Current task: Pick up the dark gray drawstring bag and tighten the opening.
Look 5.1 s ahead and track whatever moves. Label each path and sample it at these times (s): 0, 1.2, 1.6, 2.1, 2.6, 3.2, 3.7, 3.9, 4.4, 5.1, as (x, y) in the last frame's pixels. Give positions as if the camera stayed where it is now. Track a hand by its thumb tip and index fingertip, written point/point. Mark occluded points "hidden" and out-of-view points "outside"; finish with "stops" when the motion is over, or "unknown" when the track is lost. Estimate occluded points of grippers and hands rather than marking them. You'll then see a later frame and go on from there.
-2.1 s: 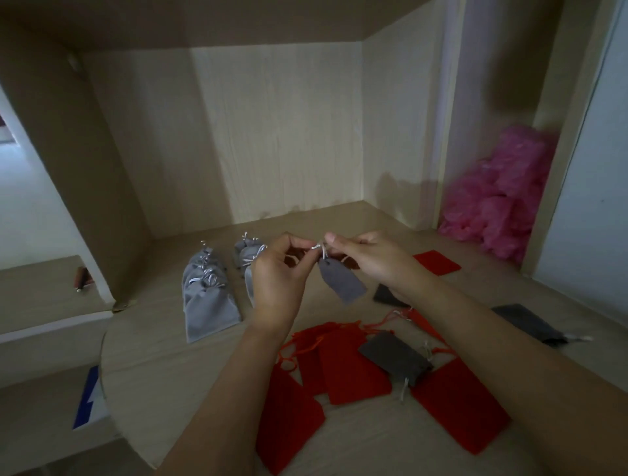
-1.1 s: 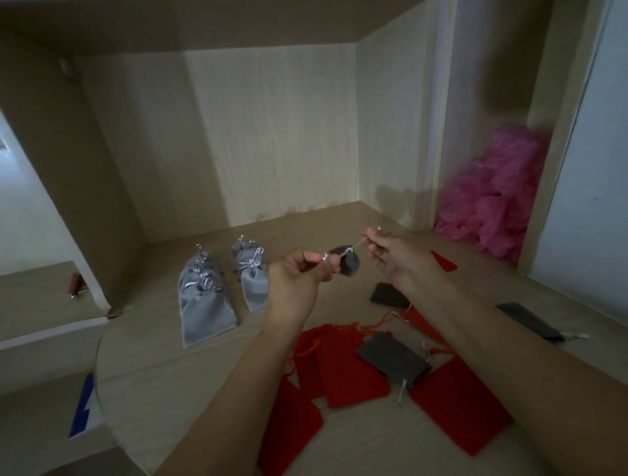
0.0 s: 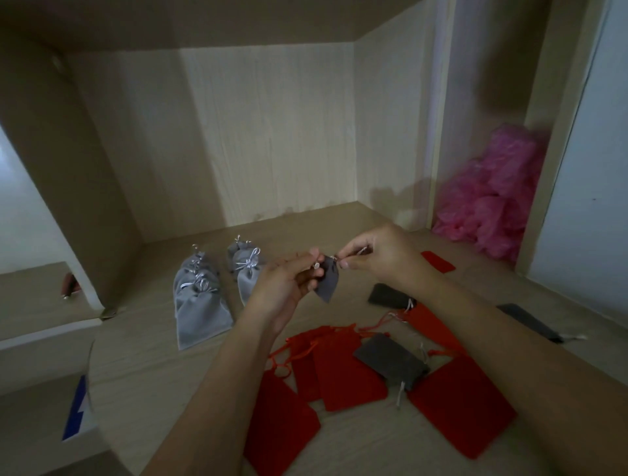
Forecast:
small dark gray drawstring bag: (328, 280) (337, 268) (340, 267) (340, 268) (333, 276) (334, 273) (334, 275) (349, 281) (342, 285) (320, 276)
left hand: (317, 251)/(325, 257) (311, 252)/(316, 248) (311, 252)/(316, 247) (319, 250)/(326, 247) (316, 252)/(321, 245) (314, 248)/(321, 245) (309, 248)/(320, 248) (320, 261)/(326, 259) (323, 268)/(305, 266) (308, 247)/(298, 252)
right hand: (338, 262)/(334, 256) (325, 253)/(319, 247) (322, 248)/(314, 249) (318, 243)/(311, 239) (322, 249)/(311, 242) (321, 243)/(317, 235) (320, 249)/(314, 241) (321, 259)/(320, 253) (316, 258)/(317, 253) (328, 229)/(322, 237)

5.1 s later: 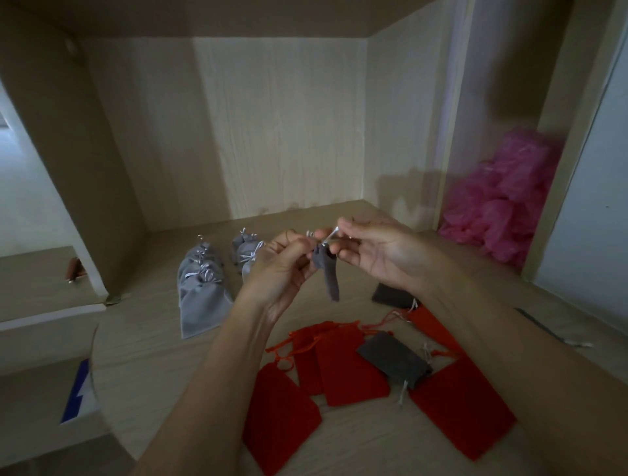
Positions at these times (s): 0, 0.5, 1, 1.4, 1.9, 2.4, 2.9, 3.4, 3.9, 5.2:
small dark gray drawstring bag: (328, 271) (325, 263) (334, 262) (334, 263) (335, 266) (335, 265) (336, 275) (331, 284) (334, 292) (313, 282)
left hand: (316, 242)/(307, 247) (311, 233)/(308, 239) (306, 226)/(316, 226) (317, 231)/(325, 229) (320, 237)/(325, 228) (318, 236)/(317, 226) (327, 246)/(308, 246) (328, 249)/(303, 253) (330, 261)/(335, 258) (315, 239)/(329, 244)
right hand: (339, 224)/(333, 233) (344, 214)/(336, 226) (343, 215)/(335, 223) (341, 220)/(329, 222) (339, 233)/(338, 226) (339, 231)/(328, 215) (335, 221)/(335, 226) (328, 250)/(313, 229) (326, 249)/(323, 255) (336, 244)/(322, 245)

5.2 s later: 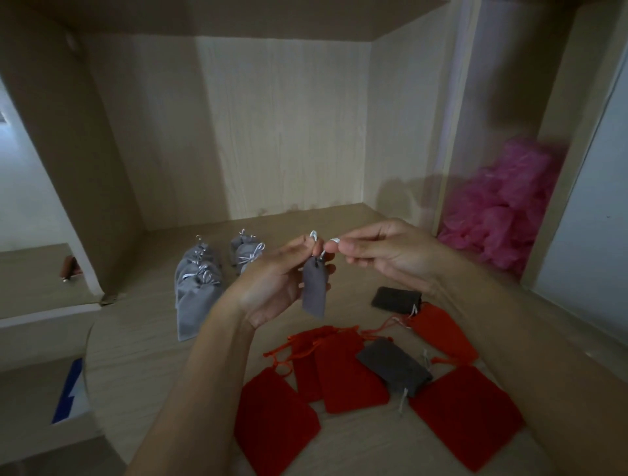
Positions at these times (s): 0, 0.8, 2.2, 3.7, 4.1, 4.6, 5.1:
small dark gray drawstring bag: (314, 287) (333, 311) (335, 281) (339, 286) (328, 286) (327, 283) (343, 294)
left hand: (316, 243)/(331, 248) (330, 266)/(338, 275) (321, 237)/(335, 233) (333, 250)/(337, 223) (339, 241)/(337, 212) (334, 238)/(340, 232) (334, 249)/(334, 251)
right hand: (339, 249)/(324, 249) (331, 275)/(324, 263) (328, 243)/(322, 230) (337, 249)/(337, 241) (343, 245)/(341, 235) (343, 250)/(341, 241) (335, 253)/(337, 247)

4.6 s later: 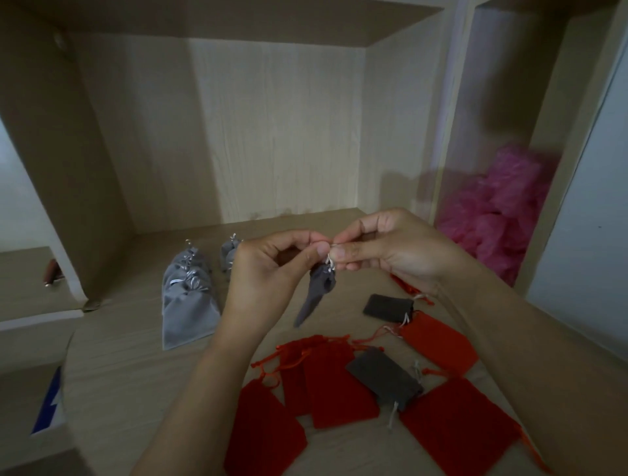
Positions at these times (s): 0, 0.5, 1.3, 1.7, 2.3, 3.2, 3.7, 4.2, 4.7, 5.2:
small dark gray drawstring bag: (316, 292) (333, 304) (322, 287) (316, 285) (318, 293) (309, 293) (335, 280) (323, 276) (323, 281) (321, 281)
left hand: (324, 247)/(330, 240) (325, 257)/(324, 260) (314, 233)/(318, 239) (313, 230)/(318, 235) (313, 246)/(319, 237) (321, 263)/(318, 257) (320, 254)/(318, 253) (317, 241)/(312, 240) (318, 237)/(314, 232) (315, 237)/(311, 229)
right hand: (332, 259)/(331, 249) (325, 261)/(327, 255) (316, 246)/(319, 240) (318, 243)/(318, 234) (320, 249)/(311, 240) (316, 259)/(316, 246) (321, 258)/(323, 247) (327, 241)/(316, 240) (326, 242)/(320, 234) (320, 240)/(315, 228)

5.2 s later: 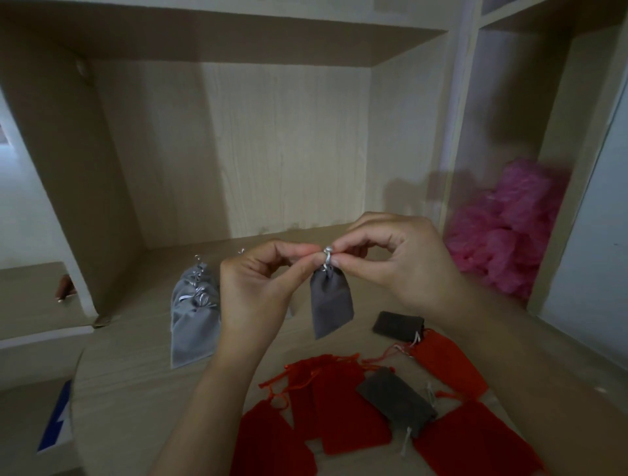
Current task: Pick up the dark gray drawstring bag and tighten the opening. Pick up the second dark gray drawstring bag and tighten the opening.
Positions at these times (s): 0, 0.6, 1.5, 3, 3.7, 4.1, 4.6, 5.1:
small dark gray drawstring bag: (331, 301) (320, 301) (331, 293) (359, 296) (324, 278) (297, 261) stops
small dark gray drawstring bag: (398, 327) (398, 327) (398, 327) (398, 327) (400, 328) (394, 323) (383, 295) (390, 258)
left hand: (324, 257)/(321, 248) (317, 249)/(314, 243) (318, 245)/(326, 260) (339, 287)/(335, 283) (313, 268)/(305, 270) (328, 272)/(320, 275) (315, 268)/(306, 277) (378, 251)/(381, 285)
right hand: (329, 260)/(325, 248) (327, 258)/(331, 256) (342, 253)/(346, 257) (356, 258)/(353, 252) (381, 325)/(397, 320) (375, 313)/(399, 321) (380, 281)/(383, 293) (387, 240)/(382, 250)

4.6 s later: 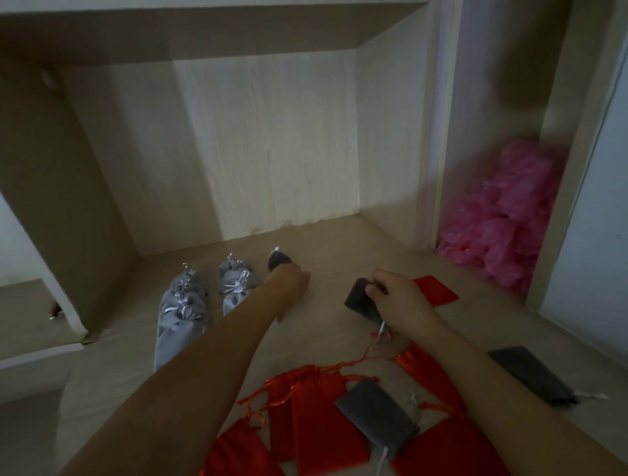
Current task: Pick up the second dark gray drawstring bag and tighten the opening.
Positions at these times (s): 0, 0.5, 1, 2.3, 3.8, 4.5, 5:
small dark gray drawstring bag: (365, 300) (365, 265) (327, 264) (361, 291) (343, 279) (373, 301) (320, 319)
left hand: (302, 271)/(294, 279) (354, 257)/(362, 291) (315, 285)/(319, 300) (358, 316)/(331, 291) (317, 301)/(331, 285) (311, 302)/(304, 320) (294, 267)/(300, 277)
right hand: (365, 284)/(369, 296) (366, 243)/(362, 254) (342, 270)/(339, 280) (363, 239)/(351, 235) (377, 235)/(369, 235) (407, 244)/(400, 234) (347, 249)/(340, 232)

